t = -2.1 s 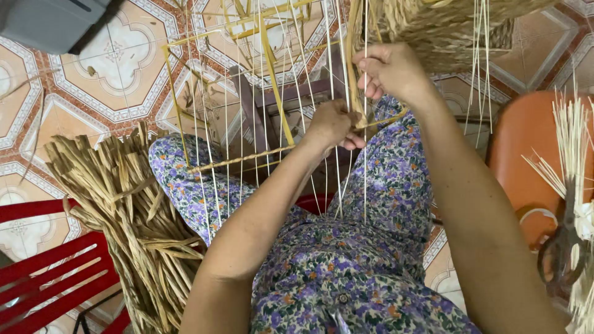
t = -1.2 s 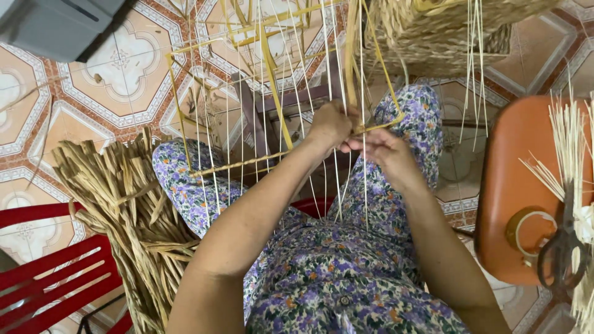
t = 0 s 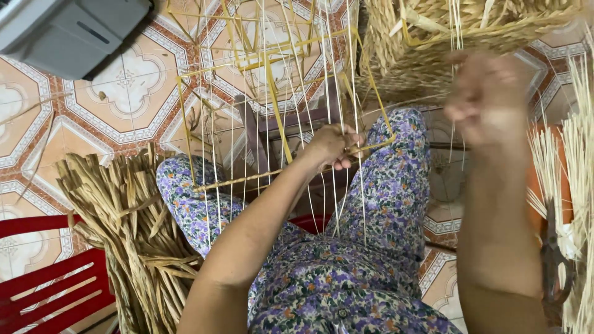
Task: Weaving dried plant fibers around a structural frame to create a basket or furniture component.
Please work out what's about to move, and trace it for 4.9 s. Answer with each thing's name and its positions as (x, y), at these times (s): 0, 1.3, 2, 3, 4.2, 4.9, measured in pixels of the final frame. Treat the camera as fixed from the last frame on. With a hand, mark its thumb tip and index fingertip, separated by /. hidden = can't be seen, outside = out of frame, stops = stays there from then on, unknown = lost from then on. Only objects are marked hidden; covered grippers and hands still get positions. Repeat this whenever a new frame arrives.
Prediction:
flat dried fiber strip: (408, 100) (384, 182) (418, 85) (387, 65) (387, 59) (389, 70)
pair of thin pale reeds: hidden hidden hidden hidden (496, 63) (523, 119)
left hand: (357, 133)/(359, 142) (352, 139)/(359, 143) (361, 146)/(359, 118) (364, 142)/(359, 150) stops
right hand: (471, 71)/(464, 70) (388, 158)/(385, 167) (443, 89)/(411, 87) unknown

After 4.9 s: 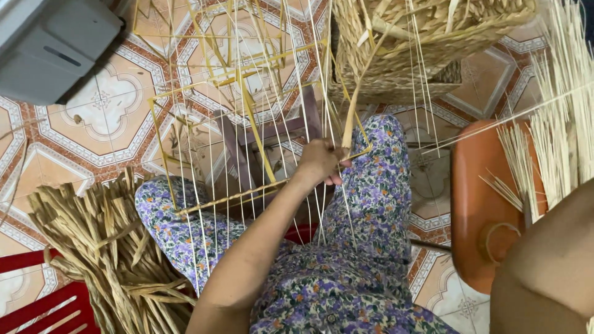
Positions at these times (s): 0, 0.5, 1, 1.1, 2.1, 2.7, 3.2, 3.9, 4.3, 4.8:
flat dried fiber strip: (364, 74) (364, 81) (360, 83) (360, 82) (345, 95) (355, 98) (351, 101) (376, 163) (404, 112) (369, 79)
pair of thin pale reeds: (495, 117) (519, 164) (500, 125) (496, 118) (354, 128) (352, 136) (350, 135) (350, 126) (347, 118) (350, 128)
left hand: (345, 149)/(343, 152) (347, 149)/(346, 152) (344, 148)/(340, 147) (345, 146)/(343, 148) (345, 143)/(343, 139) (342, 146)/(344, 144) (338, 147)/(340, 148) (349, 149)/(354, 150) (352, 155)/(355, 146) (352, 152)/(350, 152)

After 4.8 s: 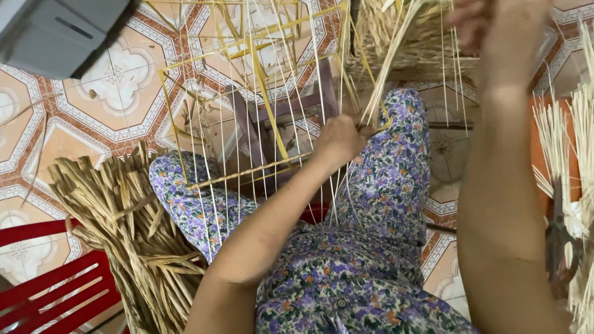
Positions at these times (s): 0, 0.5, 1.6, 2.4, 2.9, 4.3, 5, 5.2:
flat dried fiber strip: (394, 51) (369, 81) (456, 116) (366, 65) (365, 68) (368, 69) (373, 70) (374, 72)
thin pale reed: (341, 111) (347, 108) (348, 102) (350, 99) (351, 102) (352, 102) (356, 105) (357, 106)
pair of thin pale reeds: (369, 107) (375, 104) (367, 93) hidden hidden hidden hidden hidden
thin pale reed: hidden hidden hidden (444, 28) (453, 23) (453, 15) hidden hidden
right hand: outside/(452, 19) (368, 156)/(374, 133) (489, 121)/(457, 122) outside outside outside outside (515, 103)/(512, 93)

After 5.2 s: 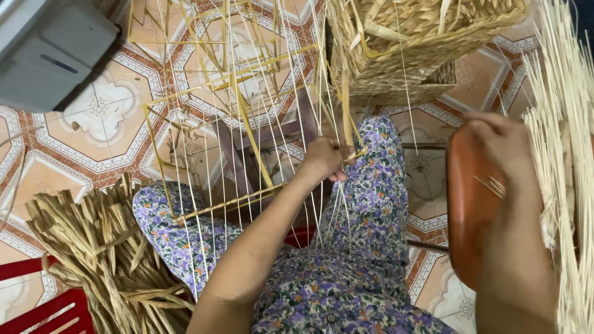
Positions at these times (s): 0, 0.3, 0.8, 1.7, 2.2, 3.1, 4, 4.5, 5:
flat dried fiber strip: (345, 100) (341, 98) (341, 94) (361, 129) (361, 129) (361, 129) (361, 129) (361, 129) (351, 114)
thin pale reed: (406, 72) (406, 72) (392, 80) (539, 107) (458, 142) (405, 200) (348, 206) (398, 200) (458, 151)
left hand: (352, 146)/(352, 152) (349, 146)/(347, 151) (348, 147)/(347, 155) (422, 172)/(411, 111) (397, 175)/(410, 153) (340, 101)/(324, 73) (343, 158)/(354, 159) (366, 173)/(376, 181) (337, 154)/(337, 138)
right hand: (477, 122)/(473, 112) (412, 67)/(395, 78) (380, 95)/(379, 93) outside (435, 90)/(420, 101) (400, 203)/(383, 213) (347, 190)/(329, 205) (385, 155)/(371, 143) (530, 71)/(510, 74)

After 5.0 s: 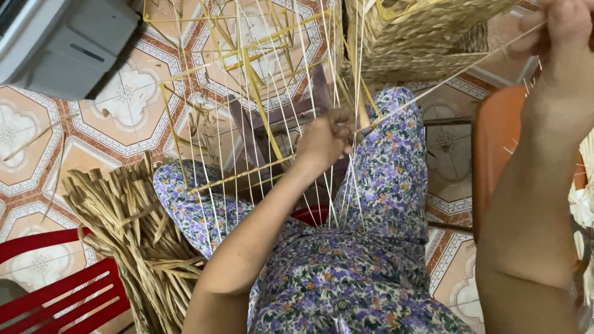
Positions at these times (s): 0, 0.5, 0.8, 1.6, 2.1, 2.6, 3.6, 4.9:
flat dried fiber strip: (357, 83) (351, 63) (348, 67) (344, 68) (334, 69) (338, 59) (339, 72) (371, 24)
thin pale reed: (436, 86) (390, 74) (367, 98) (364, 115) (355, 111) (357, 102) (359, 112) (409, 68)
left hand: (347, 129)/(348, 114) (365, 114)/(361, 120) (360, 115)/(360, 119) (359, 117)/(363, 119) (347, 114)/(344, 111) (354, 115)/(355, 113) (363, 118)/(364, 124) (368, 124)/(367, 115)
right hand: (556, 24)/(533, 30) (419, 7)/(409, 10) (366, 50)/(365, 56) (359, 92)/(358, 95) (389, 101)/(384, 104) (348, 136)/(360, 105) (359, 134)/(356, 136) outside/(431, 9)

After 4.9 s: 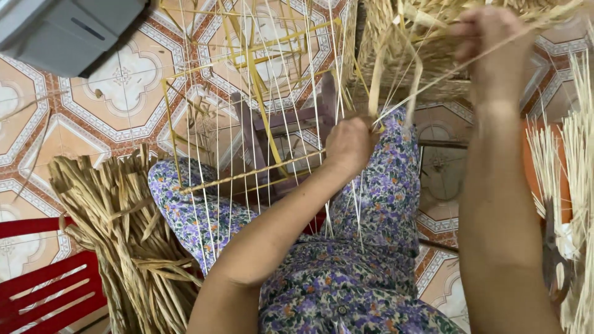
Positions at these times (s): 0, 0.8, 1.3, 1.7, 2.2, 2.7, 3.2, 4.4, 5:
flat dried fiber strip: (394, 42) (390, 143) (411, 86) (408, 69) (406, 96) (385, 116) (388, 126) (429, 141) (467, 175)
thin pale reed: (422, 88) (386, 92) (375, 91) (370, 92) (371, 98) (368, 99) (367, 106) (356, 106) (360, 102)
left hand: (375, 137)/(374, 129) (382, 128)/(375, 132) (379, 130)/(371, 129) (376, 122)/(358, 122) (376, 121)/(365, 134) (372, 114)/(364, 125) (343, 78)/(340, 66) (375, 131)/(366, 120) (393, 126)/(386, 119)
right hand: (472, 22)/(450, 35) (398, 145)/(393, 148) (416, 79)/(407, 92) (419, 51)/(399, 61) (380, 111)/(374, 106) (382, 113)/(376, 108) (409, 123)/(404, 134) (456, 139)/(447, 141) (518, 189)/(503, 184)

